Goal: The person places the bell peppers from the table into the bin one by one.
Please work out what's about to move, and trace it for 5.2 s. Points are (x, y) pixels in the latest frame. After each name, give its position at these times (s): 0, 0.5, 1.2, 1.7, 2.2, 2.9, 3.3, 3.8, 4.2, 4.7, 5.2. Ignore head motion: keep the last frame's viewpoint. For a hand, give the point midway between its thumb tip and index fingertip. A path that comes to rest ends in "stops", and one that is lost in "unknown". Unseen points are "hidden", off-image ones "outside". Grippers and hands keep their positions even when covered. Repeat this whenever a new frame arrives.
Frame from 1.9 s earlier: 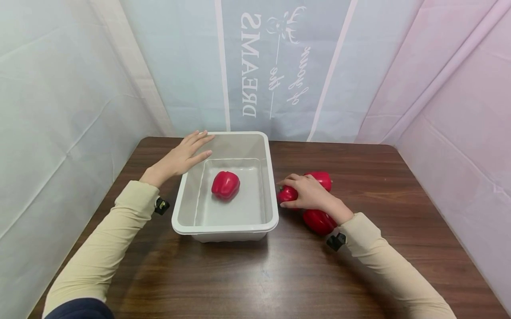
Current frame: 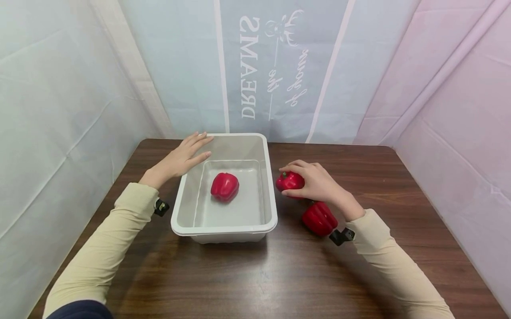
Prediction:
red bell pepper: (291, 183) (292, 180) (293, 176) (294, 174) (294, 174) (293, 172) (293, 171) (293, 169) stops
right hand: (286, 182) (288, 180) (289, 177) (290, 174) (291, 173) (289, 171) (288, 169) (289, 168) stops

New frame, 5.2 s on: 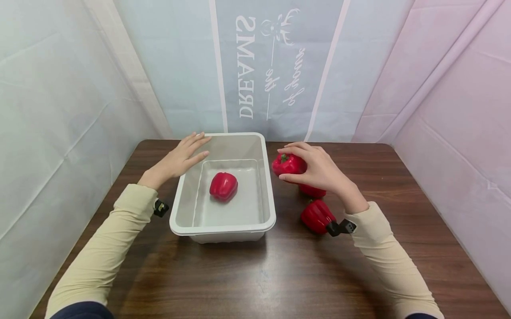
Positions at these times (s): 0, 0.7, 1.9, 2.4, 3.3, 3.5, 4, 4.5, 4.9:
red bell pepper: (289, 166) (286, 161) (281, 159) (279, 160) (274, 159) (272, 159) (268, 157) (264, 158) (262, 159)
right hand: (284, 164) (281, 160) (276, 157) (274, 159) (269, 158) (267, 158) (263, 157) (259, 159) unknown

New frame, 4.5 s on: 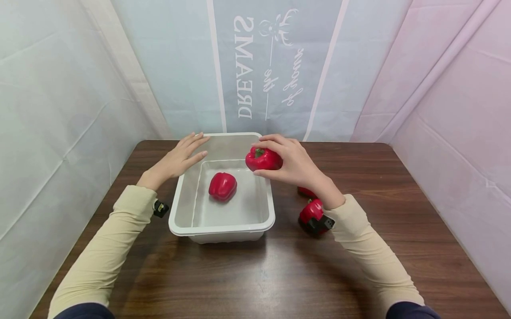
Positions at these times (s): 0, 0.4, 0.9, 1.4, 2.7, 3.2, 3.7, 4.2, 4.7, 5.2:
red bell pepper: (263, 159) (261, 160) (258, 161) (256, 161) (251, 163) (249, 165) (248, 166) (245, 167) stops

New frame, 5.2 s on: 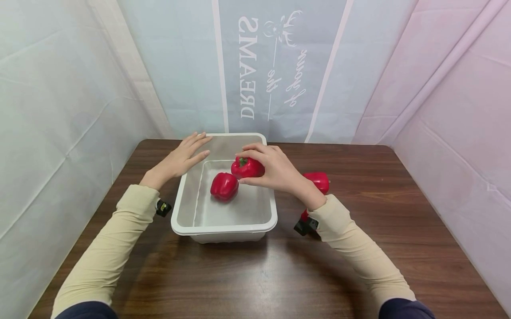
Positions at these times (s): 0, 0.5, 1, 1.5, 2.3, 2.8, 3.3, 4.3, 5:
red bell pepper: (248, 168) (246, 169) (245, 170) (242, 188) stops
right hand: (241, 170) (240, 171) (239, 171) (241, 164) (247, 162) (251, 161) (253, 162) (258, 160) (261, 160)

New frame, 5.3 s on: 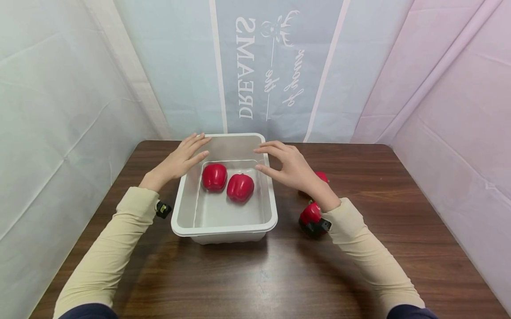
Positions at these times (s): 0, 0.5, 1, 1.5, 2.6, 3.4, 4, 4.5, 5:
right hand: (259, 160) (262, 161) (264, 161) (268, 161) (273, 163) (275, 166) (276, 168) (277, 170) (280, 171)

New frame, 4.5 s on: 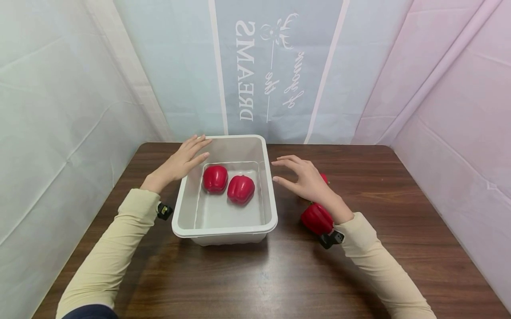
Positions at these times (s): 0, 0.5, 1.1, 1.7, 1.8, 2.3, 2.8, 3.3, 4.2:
right hand: (277, 172) (280, 173) (281, 175) (282, 177) (282, 178) (284, 179) (285, 179) (286, 181) (289, 183)

